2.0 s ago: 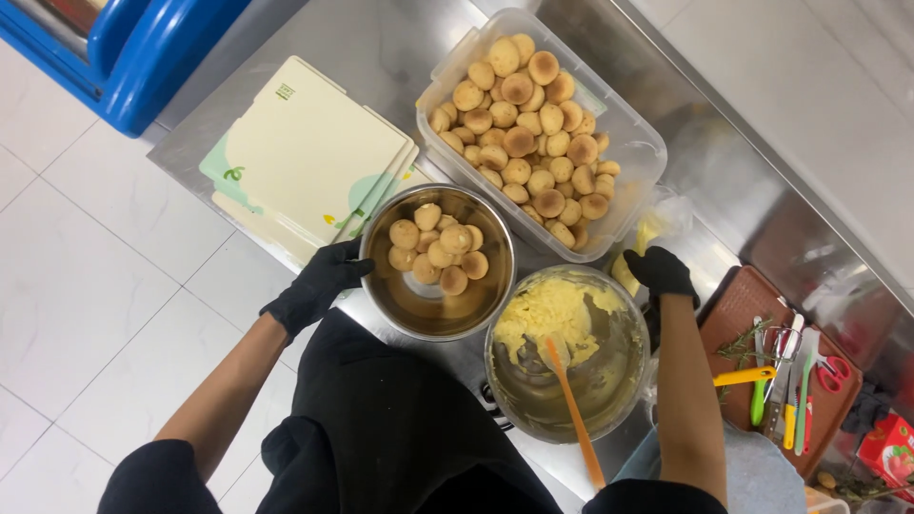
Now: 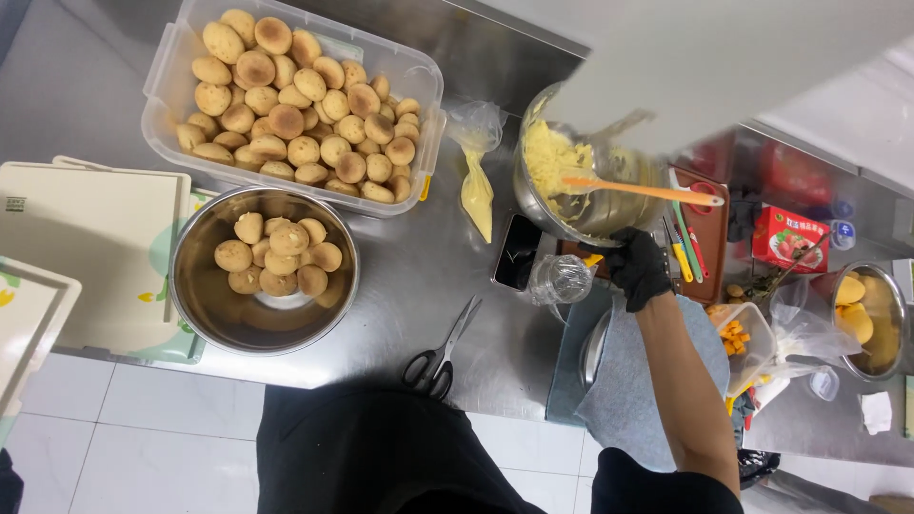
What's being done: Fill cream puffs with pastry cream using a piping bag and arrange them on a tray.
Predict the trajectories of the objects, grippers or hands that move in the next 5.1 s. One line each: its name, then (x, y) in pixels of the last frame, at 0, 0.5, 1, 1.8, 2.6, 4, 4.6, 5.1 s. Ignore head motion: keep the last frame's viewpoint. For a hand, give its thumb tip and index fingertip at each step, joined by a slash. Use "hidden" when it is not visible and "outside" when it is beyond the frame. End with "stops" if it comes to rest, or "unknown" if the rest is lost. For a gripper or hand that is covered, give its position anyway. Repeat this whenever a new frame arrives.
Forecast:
mixing bowl of pastry cream with orange spatula: (588, 164) (594, 171) (589, 191) stops
cream and mint square tray: hidden hidden (91, 208) (460, 368) (420, 367) (470, 338) (434, 381) (426, 377)
black smartphone: (517, 253) (517, 253) (524, 271) (538, 329) (555, 370) stops
right hand: (619, 223)/(609, 217) (591, 224)/(581, 214) (492, 278)/(535, 262) (526, 378)/(533, 359) (495, 377)/(496, 351) (555, 407)/(571, 377) (486, 325)/(482, 305) (618, 269)/(619, 250)

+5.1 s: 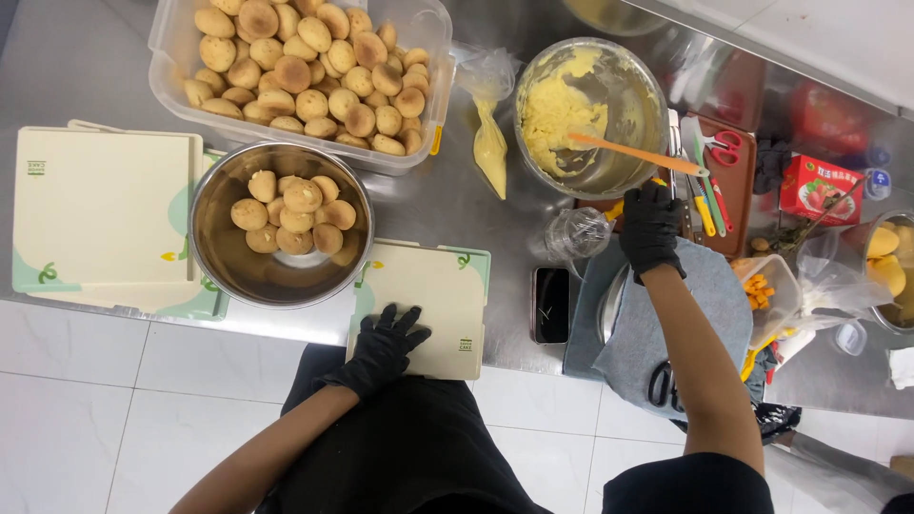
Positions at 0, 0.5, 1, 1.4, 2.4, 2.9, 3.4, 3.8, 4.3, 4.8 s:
yellow-handled knife: (608, 217) (617, 246) (522, 231) (509, 238) (478, 237) (475, 238) (504, 246) (509, 262) (506, 278) (497, 272)
clear cup with plastic wrap: (580, 234) (580, 234) (491, 201) (490, 206) (472, 212) stops
golden cream puff: (340, 214) (340, 214) (340, 214) (340, 214) (340, 214) (340, 214) (364, 219) (384, 224) (410, 229) (446, 220)
left hand: (403, 363)/(427, 330) (404, 362)/(429, 329) (464, 288)/(453, 248) (467, 234)/(459, 228) (501, 136)/(498, 153) (530, 155)/(519, 154) (404, 213)/(403, 205) (364, 232)/(361, 218) (389, 223)/(399, 214) (448, 216)/(446, 204)
right hand: (629, 214)/(631, 195) (623, 247)/(626, 234) (533, 234)/(528, 244) (519, 239)/(509, 252) (490, 255)/(491, 245) (489, 252)/(491, 244) (514, 255)/(519, 244) (528, 275)/(523, 275) (522, 296)/(501, 291) (506, 304)/(508, 283)

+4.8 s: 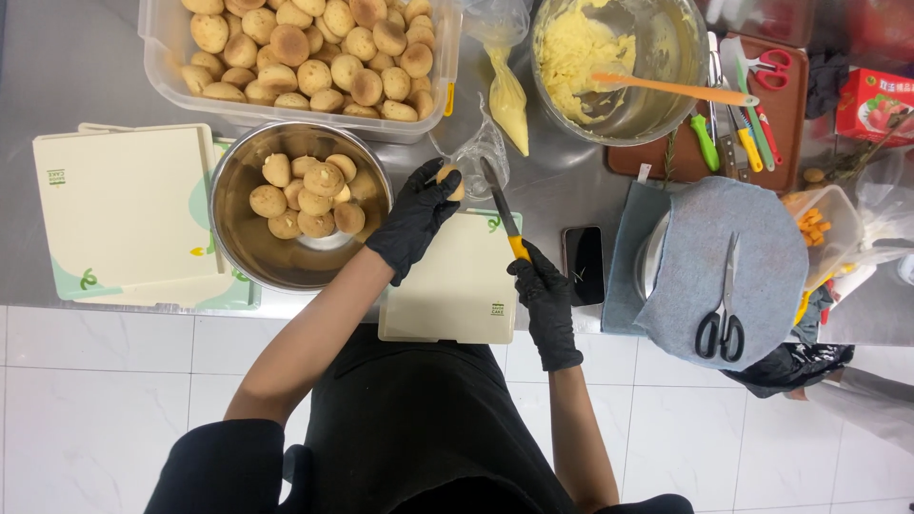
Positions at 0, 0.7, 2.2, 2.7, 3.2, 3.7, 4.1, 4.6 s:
golden cream puff: (450, 183) (466, 163) (424, 231) (420, 228) (409, 227) stops
golden cream puff: (324, 178) (324, 178) (324, 178) (324, 178) (324, 178) (321, 185) (343, 180) (477, 170)
left hand: (452, 179)/(449, 165) (471, 176)/(448, 136) (420, 247)/(420, 207) (426, 240)/(404, 200) (423, 253)/(400, 206) (341, 206)/(305, 156) (360, 193)/(323, 151) (468, 166)/(461, 150)
right hand: (522, 267)/(522, 245) (503, 273)/(512, 240) (539, 243)/(523, 240) (536, 244)/(521, 241) (537, 243)/(521, 240) (534, 240)/(520, 236) (545, 246)/(527, 240) (545, 262)/(520, 252)

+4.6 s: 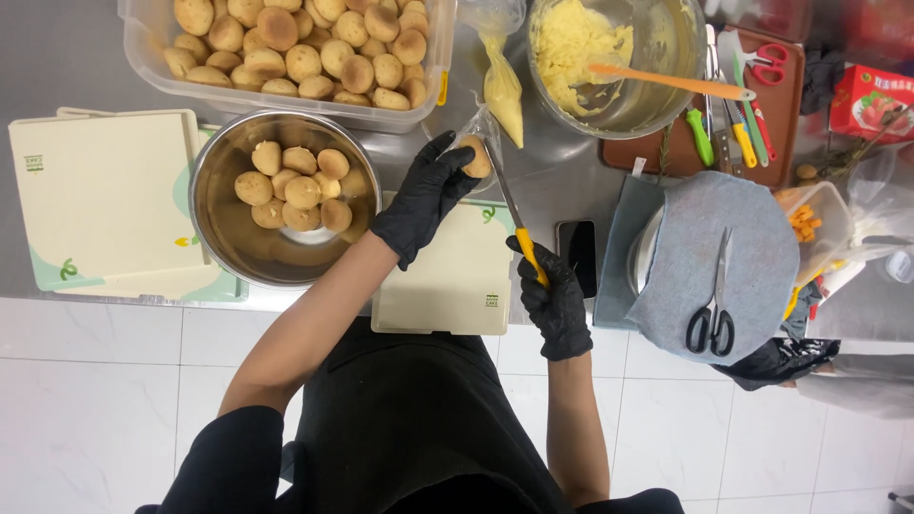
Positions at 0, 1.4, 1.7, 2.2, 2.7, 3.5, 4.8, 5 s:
golden cream puff: (473, 157) hidden (440, 228) (443, 224) (439, 222) (432, 217) stops
golden cream puff: (303, 191) (303, 191) (303, 191) (303, 191) (303, 191) (371, 148) (472, 233) (470, 231)
left hand: (464, 152)/(456, 137) (437, 227)/(470, 189) (430, 235)/(463, 189) (445, 241)/(453, 189) (436, 226)/(441, 193) (376, 160)/(364, 131) (463, 242)/(482, 215) (465, 226)/(473, 216)

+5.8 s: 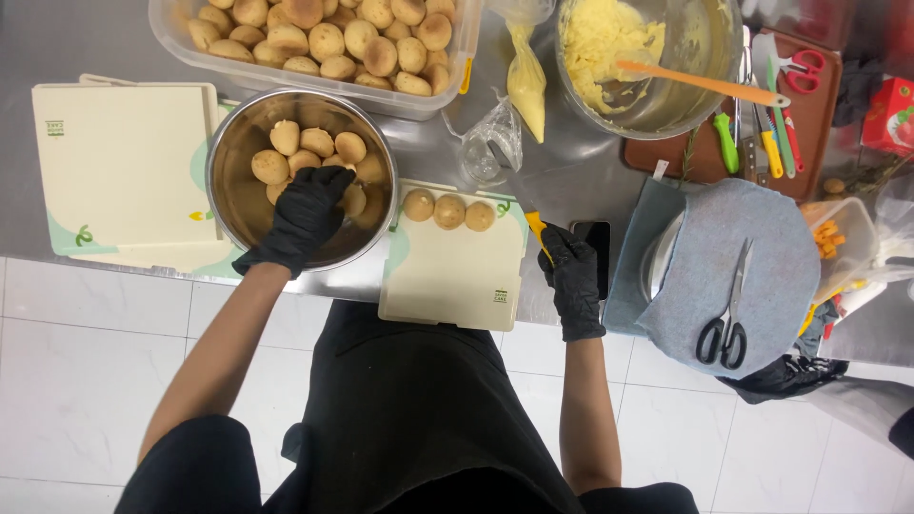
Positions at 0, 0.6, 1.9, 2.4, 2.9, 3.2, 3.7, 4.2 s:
yellow-handled knife: (531, 213) (539, 221) (567, 213) (565, 219) (552, 219) (537, 214) (520, 203) (513, 189)
golden cream puff: (346, 182) (372, 168) (511, 233) (512, 229) stops
golden cream puff: (283, 196) (283, 196) (283, 196) (283, 196) (283, 196) (305, 197) (339, 199) (408, 185)
left hand: (342, 208)/(355, 176) (368, 173)/(373, 152) (506, 246)/(514, 210) (500, 230)/(515, 212) (395, 243)/(390, 213) (314, 215)/(308, 187) (347, 214)/(330, 183) (403, 199)/(411, 166)
right hand: (545, 234)/(538, 229) (559, 244)/(542, 239) (579, 242)/(572, 239) (580, 249)/(571, 243) (571, 244)/(564, 239) (557, 239)/(548, 238) (530, 220)/(534, 209) (531, 196)/(527, 202)

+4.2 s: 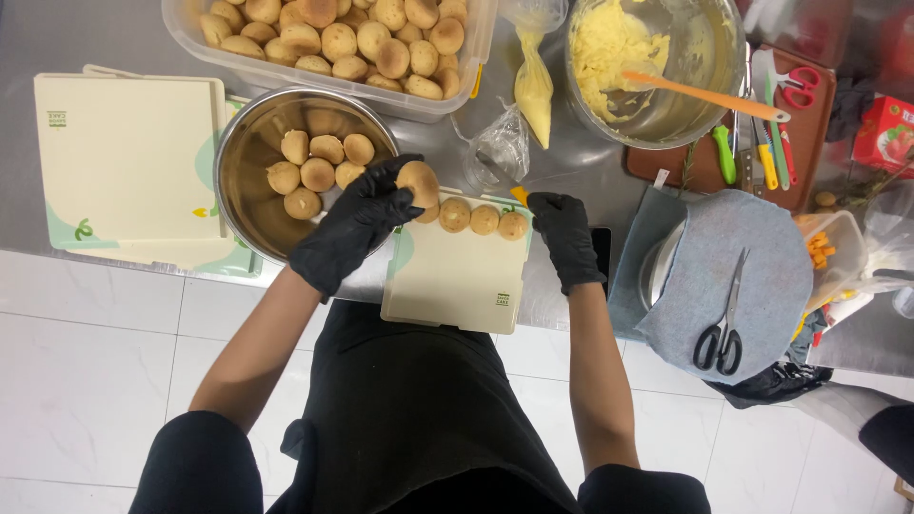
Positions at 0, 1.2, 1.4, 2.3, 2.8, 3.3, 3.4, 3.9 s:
yellow-handled knife: (516, 191) (551, 228) (551, 229) (542, 228) (536, 219) (568, 233) (570, 241) (569, 258)
golden cream puff: (417, 184) (522, 205) (458, 264) (437, 249) (426, 242) (426, 242) (426, 242) hidden
golden cream puff: (283, 177) (283, 177) (283, 177) (283, 177) (347, 176) (419, 174) (462, 178) (532, 177)
left hand: (411, 198)/(419, 165) (512, 225)/(509, 187) (449, 278)/(458, 250) (429, 254)/(432, 230) (335, 184)/(332, 162) (405, 173)/(416, 161) (443, 182)/(456, 167) (502, 176)/(528, 174)
right hand: (533, 199)/(529, 205) (561, 253)/(555, 245) (562, 253)/(555, 246) (557, 251)/(549, 244) (551, 240)/(544, 236) (588, 260)/(554, 250) (590, 272)/(567, 264) (565, 300)/(582, 273)

